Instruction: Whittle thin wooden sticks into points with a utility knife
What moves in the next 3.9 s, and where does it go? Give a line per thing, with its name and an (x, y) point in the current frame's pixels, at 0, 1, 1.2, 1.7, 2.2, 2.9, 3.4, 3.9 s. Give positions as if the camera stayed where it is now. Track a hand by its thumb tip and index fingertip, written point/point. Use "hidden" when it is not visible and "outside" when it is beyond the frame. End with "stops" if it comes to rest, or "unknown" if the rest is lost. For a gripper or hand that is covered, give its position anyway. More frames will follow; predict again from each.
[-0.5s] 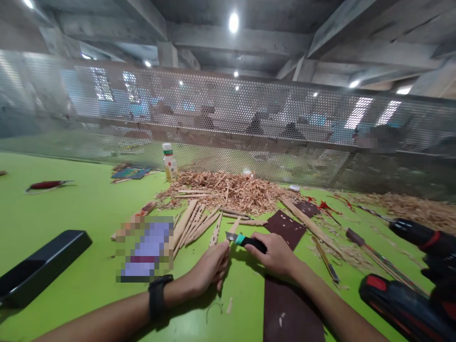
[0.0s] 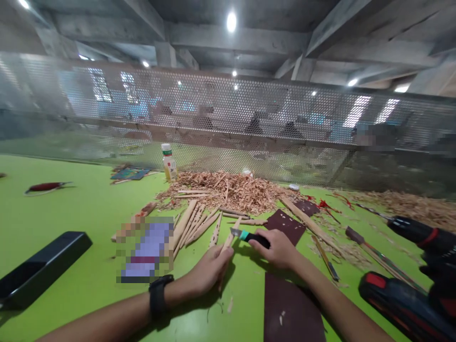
utility knife with black and teal handle: (251, 237) (252, 233) (261, 223) (255, 229) (252, 235) (252, 236) (254, 235) (252, 238)
right hand: (249, 240)/(254, 245) (251, 234)/(254, 238) (257, 226)/(258, 231) (251, 235)/(256, 240) (249, 239)/(255, 244) (249, 240)/(253, 244) (250, 238)/(253, 242) (249, 242)/(255, 247)

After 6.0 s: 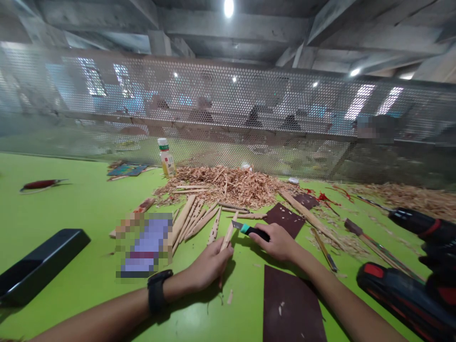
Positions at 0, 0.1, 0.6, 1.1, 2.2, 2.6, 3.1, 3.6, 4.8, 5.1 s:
thin pointed wooden stick: (225, 244) (225, 244) (225, 244) (225, 244) (225, 244) (225, 244) (223, 241) (224, 242) (225, 231) (226, 234)
left hand: (236, 247)/(234, 251) (237, 247)/(234, 252) (237, 247)/(234, 252) (237, 246)/(234, 251) (236, 247)/(234, 252) (237, 246)/(234, 252) (234, 239)/(226, 250) (235, 242)/(229, 252) (232, 233)/(228, 236) (233, 233)/(226, 245)
right hand: (249, 235)/(254, 238) (249, 234)/(254, 238) (249, 235)/(254, 239) (249, 235)/(254, 239) (249, 234)/(254, 238) (249, 233)/(254, 238) (249, 236)/(254, 239) (251, 228)/(252, 227) (246, 233)/(249, 233) (246, 233)/(248, 233)

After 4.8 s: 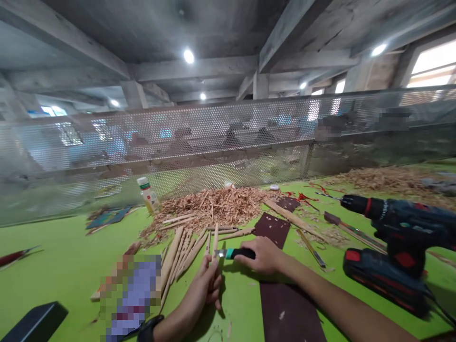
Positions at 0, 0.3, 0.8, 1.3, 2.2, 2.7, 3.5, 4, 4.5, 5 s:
utility knife with black and teal handle: (237, 253) (238, 252) (238, 244) (250, 226) (243, 241) (244, 240) (239, 249) (241, 243) stops
thin pointed wooden stick: (215, 258) (217, 261) (215, 259) (218, 260) (218, 267) (216, 270) (219, 264) (219, 260) stops
left hand: (221, 259)/(221, 263) (221, 259)/(220, 273) (220, 259)/(216, 268) (220, 259)/(217, 278) (225, 264)/(220, 278) (221, 262)/(223, 275) (222, 261)/(225, 274) (227, 263)/(227, 269) (222, 257)/(225, 269) (221, 256)/(219, 276)
right hand: (237, 254)/(242, 254) (237, 254)/(241, 253) (238, 247)/(241, 246) (245, 230)/(250, 238) (240, 246)/(242, 245) (241, 245)/(242, 243) (237, 253)/(240, 252) (239, 248)/(241, 243) (238, 250)/(241, 243) (237, 253)/(241, 244)

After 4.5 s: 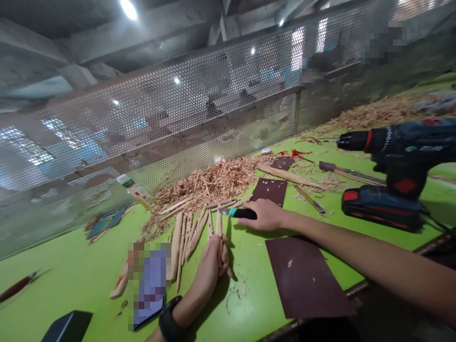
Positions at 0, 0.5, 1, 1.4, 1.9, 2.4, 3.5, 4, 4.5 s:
utility knife with black and teal handle: (239, 213) (240, 214) (239, 227) (237, 226) (245, 199) (239, 225) (246, 198) (238, 220) (237, 225)
left hand: (222, 232)/(229, 241) (220, 232)/(223, 249) (225, 236)/(223, 246) (226, 235)/(222, 251) (231, 239)/(225, 255) (218, 233)/(225, 248) (224, 236)/(229, 251) (221, 232)/(220, 251) (221, 233)/(219, 252)
right hand: (237, 221)/(241, 214) (238, 224)/(240, 214) (237, 237)/(245, 233) (235, 234)/(244, 230) (242, 205)/(248, 206) (236, 234)/(244, 230) (243, 203)/(250, 204) (235, 227)/(243, 225) (236, 233)/(244, 229)

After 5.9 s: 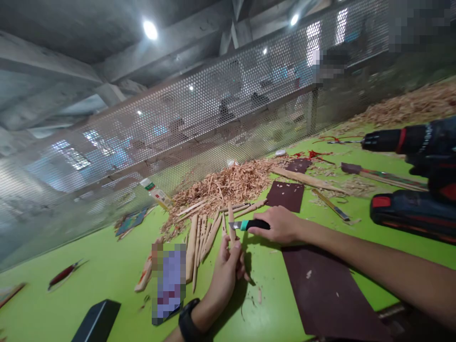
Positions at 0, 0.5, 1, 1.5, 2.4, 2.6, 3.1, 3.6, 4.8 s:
utility knife with black and teal handle: (252, 223) (252, 231) (252, 231) (263, 199) (254, 218) (253, 229) stops
thin pointed wooden stick: (233, 237) (228, 234) (232, 237) (241, 244) (227, 238) (232, 238) (233, 240) (234, 243) (232, 238)
left hand: (243, 241)/(240, 244) (231, 236)/(236, 250) (236, 237)/(236, 250) (244, 247)/(242, 258) (231, 236)/(236, 252) (235, 238)/(239, 252) (237, 239)/(239, 255) (237, 238)/(237, 259) (235, 238)/(238, 246)
right hand: (249, 230)/(258, 228) (249, 241)/(257, 235) (250, 239)/(258, 235) (259, 203)/(267, 206) (250, 224)/(256, 221) (251, 235)/(259, 233) (253, 240)/(260, 237) (253, 236)/(258, 231) (251, 239)/(257, 232)

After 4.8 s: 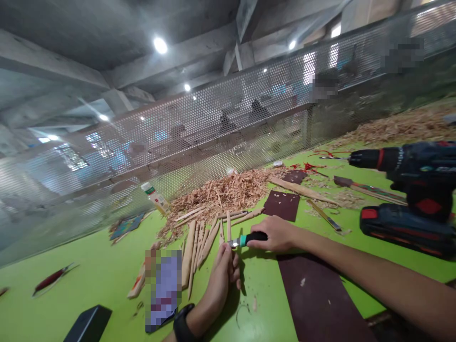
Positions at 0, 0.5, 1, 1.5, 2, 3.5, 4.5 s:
utility knife with black and teal handle: (249, 237) (252, 235) (263, 203) (252, 231) (251, 237) (258, 215) (250, 226)
left hand: (233, 243)/(235, 252) (236, 244)/(235, 257) (242, 251)/(238, 262) (230, 242)/(237, 251) (234, 243)/(235, 259) (237, 247)/(237, 261) (227, 240)/(232, 258)
right hand: (248, 245)/(254, 240) (250, 242)/(256, 238) (260, 207)/(265, 207) (249, 239)/(255, 236) (248, 245)/(255, 241) (256, 219)/(259, 218) (247, 232)/(252, 227)

